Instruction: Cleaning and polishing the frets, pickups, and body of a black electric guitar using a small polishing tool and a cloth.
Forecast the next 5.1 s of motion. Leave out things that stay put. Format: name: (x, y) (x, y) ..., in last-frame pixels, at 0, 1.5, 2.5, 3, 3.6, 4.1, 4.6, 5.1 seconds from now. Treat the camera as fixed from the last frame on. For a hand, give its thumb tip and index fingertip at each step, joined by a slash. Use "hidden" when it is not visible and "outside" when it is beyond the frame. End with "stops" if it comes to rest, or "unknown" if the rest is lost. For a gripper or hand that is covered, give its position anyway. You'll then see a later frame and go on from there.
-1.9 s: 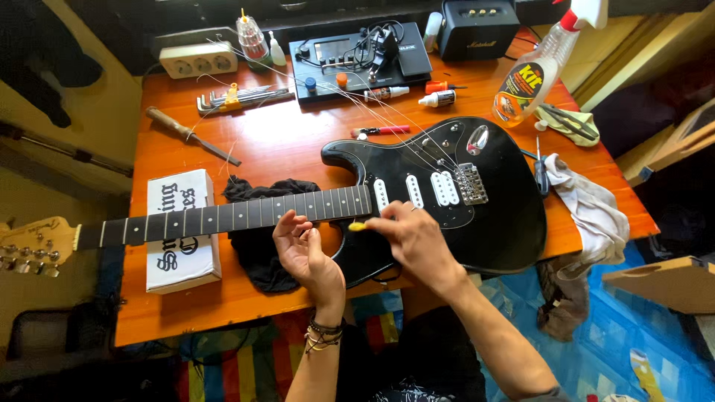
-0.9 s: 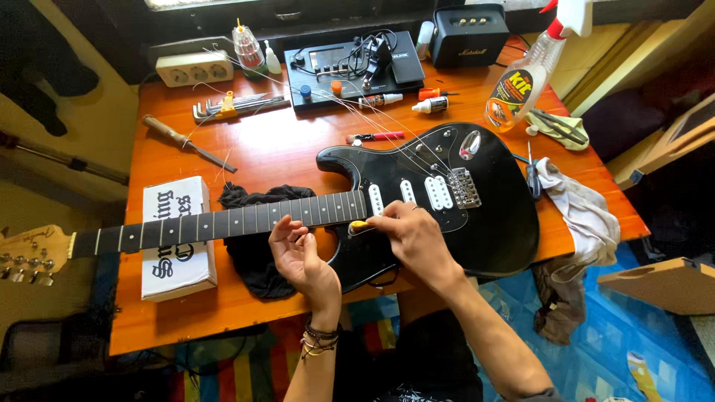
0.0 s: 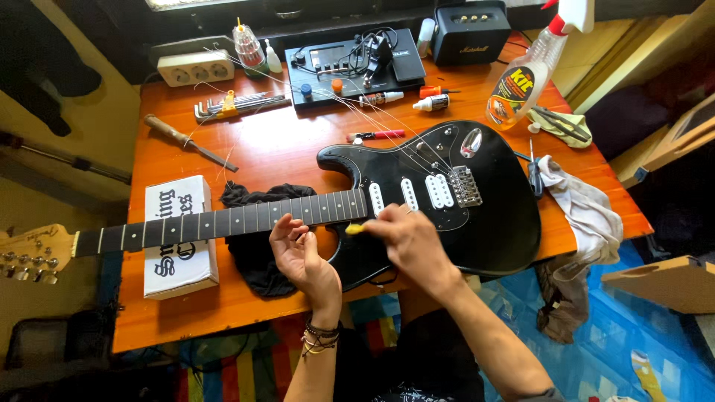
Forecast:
small yellow brush: (355, 229) (397, 221) (379, 223) (389, 222) (386, 221) (393, 217) (385, 220) (384, 221)
right hand: (385, 229)/(363, 232) (421, 228)/(407, 226) (408, 226)/(390, 227) (417, 223)/(401, 226) (414, 224)/(399, 225) (421, 221)/(403, 220) (414, 224)/(397, 224) (413, 223)/(398, 225)

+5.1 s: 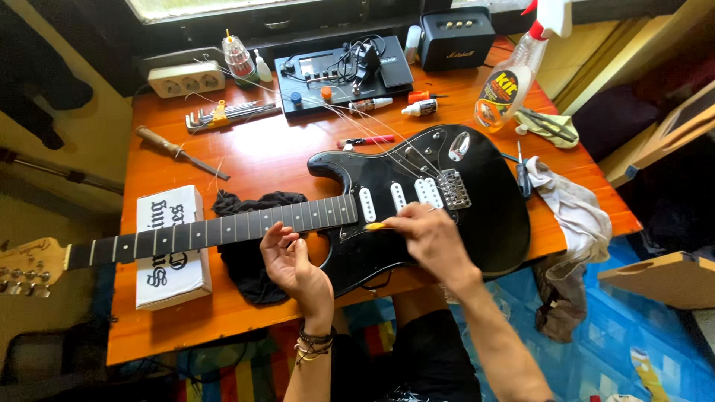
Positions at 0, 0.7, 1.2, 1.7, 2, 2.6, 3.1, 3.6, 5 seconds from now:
small yellow brush: (374, 226) (368, 230) (370, 230) (370, 228) (385, 222) (377, 224) (450, 214) (439, 226) (459, 211)
right hand: (403, 227)/(388, 229) (393, 230)/(381, 233) (398, 230)/(379, 232) (399, 229)/(381, 231) (409, 224)/(396, 225) (405, 224)/(387, 228) (468, 223)/(460, 215) (457, 235)/(448, 225) (478, 218)/(470, 209)

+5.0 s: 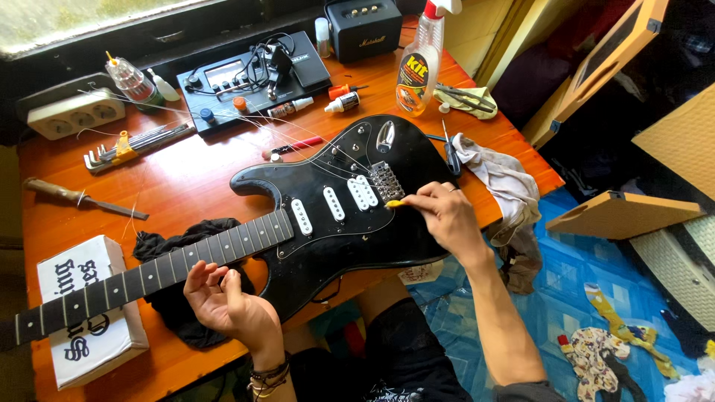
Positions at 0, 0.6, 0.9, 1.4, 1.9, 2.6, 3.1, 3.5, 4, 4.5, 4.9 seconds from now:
small yellow brush: (394, 203) (395, 203) (394, 206) (390, 208) (394, 206) (390, 211) (388, 212) (390, 211) (388, 213) (391, 207) (379, 224)
right hand: (413, 207)/(404, 199) (417, 204)/(402, 199) (418, 206)/(402, 201) (414, 208)/(399, 205) (415, 206)/(403, 201) (416, 209)/(403, 204) (411, 212)/(398, 207) (411, 211)/(399, 206) (410, 212)/(396, 206) (415, 204)/(399, 202) (401, 221)/(386, 217)

